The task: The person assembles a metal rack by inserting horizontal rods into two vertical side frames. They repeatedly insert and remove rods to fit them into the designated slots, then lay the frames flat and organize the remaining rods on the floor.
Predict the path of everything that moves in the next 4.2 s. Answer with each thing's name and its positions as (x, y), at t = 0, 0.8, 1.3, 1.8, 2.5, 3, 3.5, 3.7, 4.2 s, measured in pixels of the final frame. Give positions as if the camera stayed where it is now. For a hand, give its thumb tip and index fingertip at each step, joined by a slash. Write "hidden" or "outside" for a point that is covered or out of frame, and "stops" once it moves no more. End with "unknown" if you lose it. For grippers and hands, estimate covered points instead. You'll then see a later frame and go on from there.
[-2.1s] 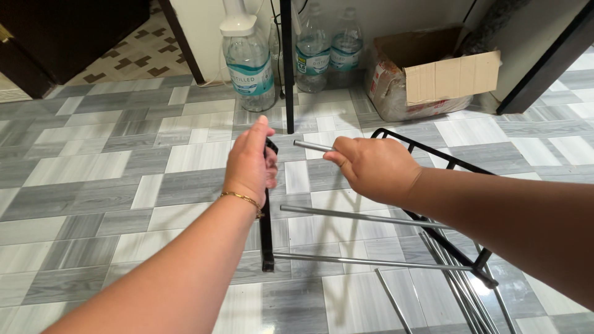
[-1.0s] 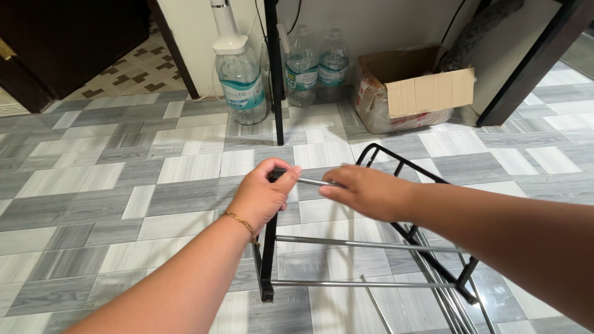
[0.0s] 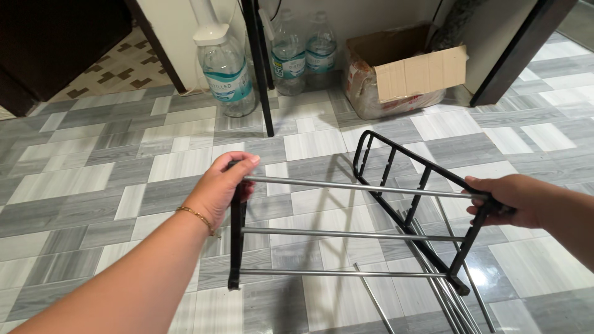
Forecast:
black ladder-shaped side frame: (238, 225) (230, 199) (236, 195) (247, 171) (199, 161) (197, 157) (194, 153) (203, 185) (225, 267)
black ladder-shaped side frame: (420, 199) (422, 202) (432, 202) (435, 194) stops
silver metal rod: (364, 187) (323, 187) (335, 188) (333, 175) (329, 156) (450, 156) (318, 153) (459, 157) (456, 158)
silver metal rod: (353, 234) (391, 243) (407, 242) (370, 228) (371, 210) (349, 215) (370, 213) (360, 213) (334, 220)
silver metal rod: (343, 273) (340, 284) (345, 286) (337, 278) (333, 262) (331, 265) (328, 262) (328, 262) (326, 269)
left hand: (254, 159)/(252, 163) (418, 198)/(416, 175) (432, 199)/(417, 200) (443, 177)/(420, 186) (448, 154)/(424, 162) (444, 153)/(417, 166) (454, 164)/(451, 166) (463, 162)/(448, 171) (454, 160)/(439, 178)
right hand: (467, 182)/(470, 197) (452, 180)/(457, 193) (455, 178)/(459, 190) (457, 161)/(462, 171) (453, 143)/(463, 149) (452, 144)/(462, 150) (457, 146)/(455, 154) (456, 148)/(454, 157) (460, 149)/(465, 159)

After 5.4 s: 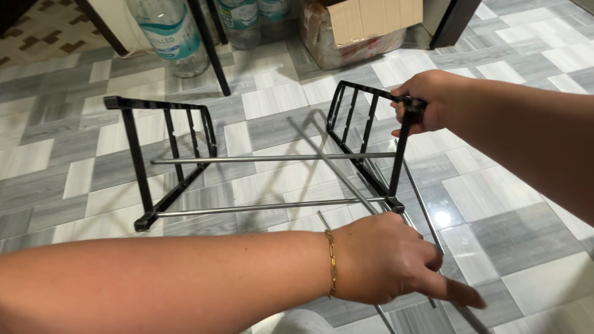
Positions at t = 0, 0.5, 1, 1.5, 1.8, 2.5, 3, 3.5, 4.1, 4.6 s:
black ladder-shaped side frame: (170, 153) (168, 144) (177, 110) (178, 119) (180, 119) (178, 116) (178, 122) (174, 117) (151, 106) (177, 135)
black ladder-shaped side frame: (369, 135) (375, 133) (385, 139) (378, 135) (380, 133) (378, 132) (376, 132) (373, 135) (366, 133) (370, 180)
silver metal rod: (376, 215) (290, 155) (276, 85) (288, 126) (294, 136) (371, 153) (371, 151) (322, 119) (270, 105) (374, 181)
silver metal rod: (274, 158) (266, 162) (384, 157) (245, 148) (246, 148) (322, 167) (319, 155) (317, 141) (279, 100) (369, 203)
silver metal rod: (271, 206) (334, 205) (291, 201) (309, 202) (310, 199) (288, 204) (288, 201) (279, 204) (273, 196) (294, 198)
left hand: (424, 274)/(488, 306) (389, 165)/(389, 155) (368, 157)/(360, 141) (355, 163)/(355, 161) (351, 161)/(361, 168) (371, 168)/(353, 179) (377, 164)/(361, 161) (351, 41)/(341, 54) (225, 36)/(233, 32) (416, 117)/(443, 126)

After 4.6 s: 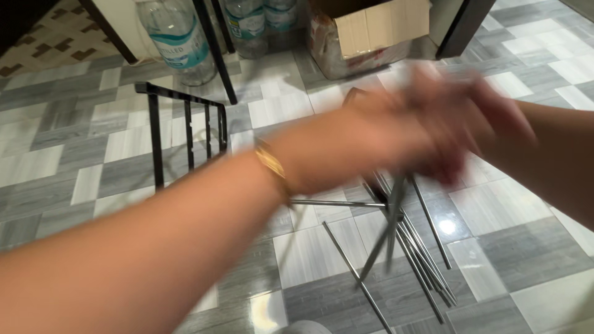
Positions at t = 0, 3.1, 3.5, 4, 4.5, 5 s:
black ladder-shaped side frame: (186, 135) hidden (187, 130) (190, 137) (180, 117) (170, 115)
black ladder-shaped side frame: (381, 186) hidden (391, 118) (395, 122) (383, 120) (378, 103)
silver metal rod: (394, 199) (294, 269) stops
silver metal rod: (388, 223) (350, 239) stops
silver metal rod: (302, 201) hidden (278, 194) (285, 194) (275, 171) (266, 161)
left hand: (445, 135)/(473, 145) (390, 252)/(399, 232) (367, 192)/(372, 168) (359, 201)/(357, 199) (347, 175)/(348, 177) (374, 162)/(363, 170)

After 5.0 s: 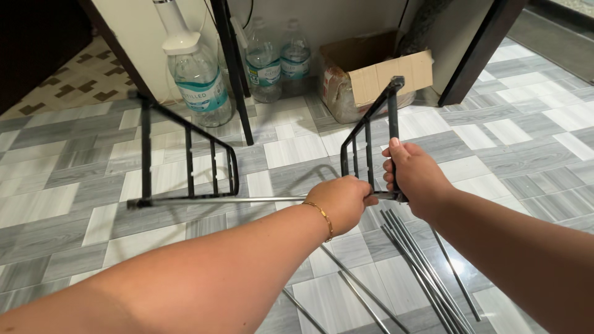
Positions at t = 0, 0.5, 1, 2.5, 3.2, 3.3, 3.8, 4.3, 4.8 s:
black ladder-shaped side frame: (186, 158) (173, 159) (164, 166) (127, 170) (132, 168) (137, 166) (144, 179) (175, 178) (182, 176)
black ladder-shaped side frame: (370, 148) (363, 133) (371, 120) (392, 141) (356, 204) (354, 206) (360, 201) (350, 209) (345, 210)
silver metal rod: (269, 199) (256, 200) (392, 178) (221, 176) (217, 172) (223, 175) (246, 192) (253, 189) (352, 173)
left hand: (369, 201)/(360, 208) (380, 192)/(365, 202) (393, 184)/(376, 195) (347, 154)/(341, 150) (336, 165)/(330, 156) (341, 175)/(336, 167) (340, 181)/(345, 173) (349, 179)/(354, 172) (349, 181)/(349, 171)
right hand: (393, 142)/(384, 157) (393, 132)/(385, 148) (408, 121)/(396, 134) (428, 144)/(414, 151) (371, 250)/(366, 238) (370, 260)/(365, 250) (385, 292)/(384, 292) (386, 310)/(381, 308) (390, 311)/(386, 316)

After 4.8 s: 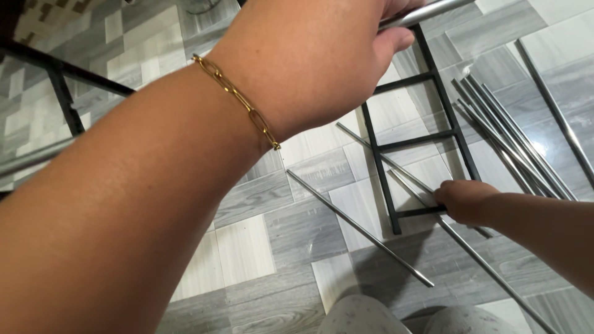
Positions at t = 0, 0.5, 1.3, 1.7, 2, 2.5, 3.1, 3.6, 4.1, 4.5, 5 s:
black ladder-shaped side frame: (60, 97) (52, 101) (81, 116) (123, 111) (156, 107) (183, 45) outside outside outside (241, 24) (231, 108)
black ladder-shaped side frame: (413, 130) (376, 122) stops
silver metal rod: (418, 15) (220, 96) (286, 180) (265, 133) (288, 105) outside hidden outside outside outside (535, 89)
left hand: (410, 38)/(410, 11) (423, 61)/(422, 45) (441, 211)/(446, 179) outside outside/(67, 13) outside outside outside (169, 32)/outside (214, 184)/(222, 125) (214, 233)/(232, 189)
right hand: (450, 206)/(444, 210) (433, 200)/(428, 188) (215, 191)/(213, 183) (241, 148)/(243, 151) (244, 129)/(255, 115) outside (468, 140)/(556, 177) outside outside outside (467, 40)/(448, 59)

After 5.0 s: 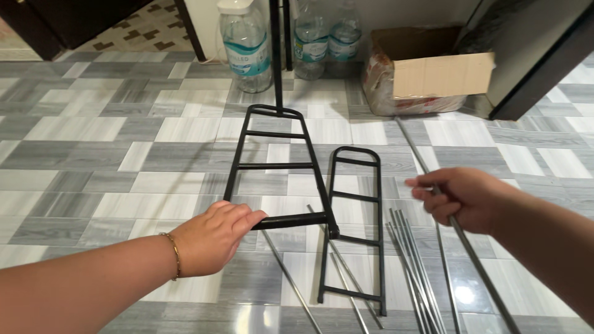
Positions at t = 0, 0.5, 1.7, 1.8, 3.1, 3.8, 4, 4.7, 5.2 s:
black ladder-shaped side frame: (277, 167) (254, 186) (247, 215) (248, 217) (249, 211) (248, 207) stops
black ladder-shaped side frame: (355, 225) (355, 225) (355, 225) (355, 225) (355, 225) (355, 225) (360, 211) (380, 211) (338, 210)
silver metal rod: (291, 281) (291, 281) (291, 281) (291, 281) (291, 281) (291, 281) (301, 265) (334, 259) (348, 269)
silver metal rod: (450, 215) (342, 229) (300, 262) (302, 267) (305, 282) (435, 286) (429, 283) (438, 235) (392, 253)
left hand: (236, 238)/(263, 213) (223, 262)/(247, 237) (218, 277)/(237, 266) (218, 280)/(236, 269) (220, 289)/(234, 287) (304, 258)/(295, 254) (305, 259)/(293, 257) (339, 247)/(328, 243) (281, 241)/(267, 232)
right hand: (420, 179)/(410, 186) (313, 219)/(320, 229) (277, 251)/(283, 257) (276, 254)/(283, 260) (279, 276)/(289, 281) (404, 267)/(427, 287) (401, 268)/(419, 281) (427, 250)/(438, 259) (375, 245)/(384, 254)

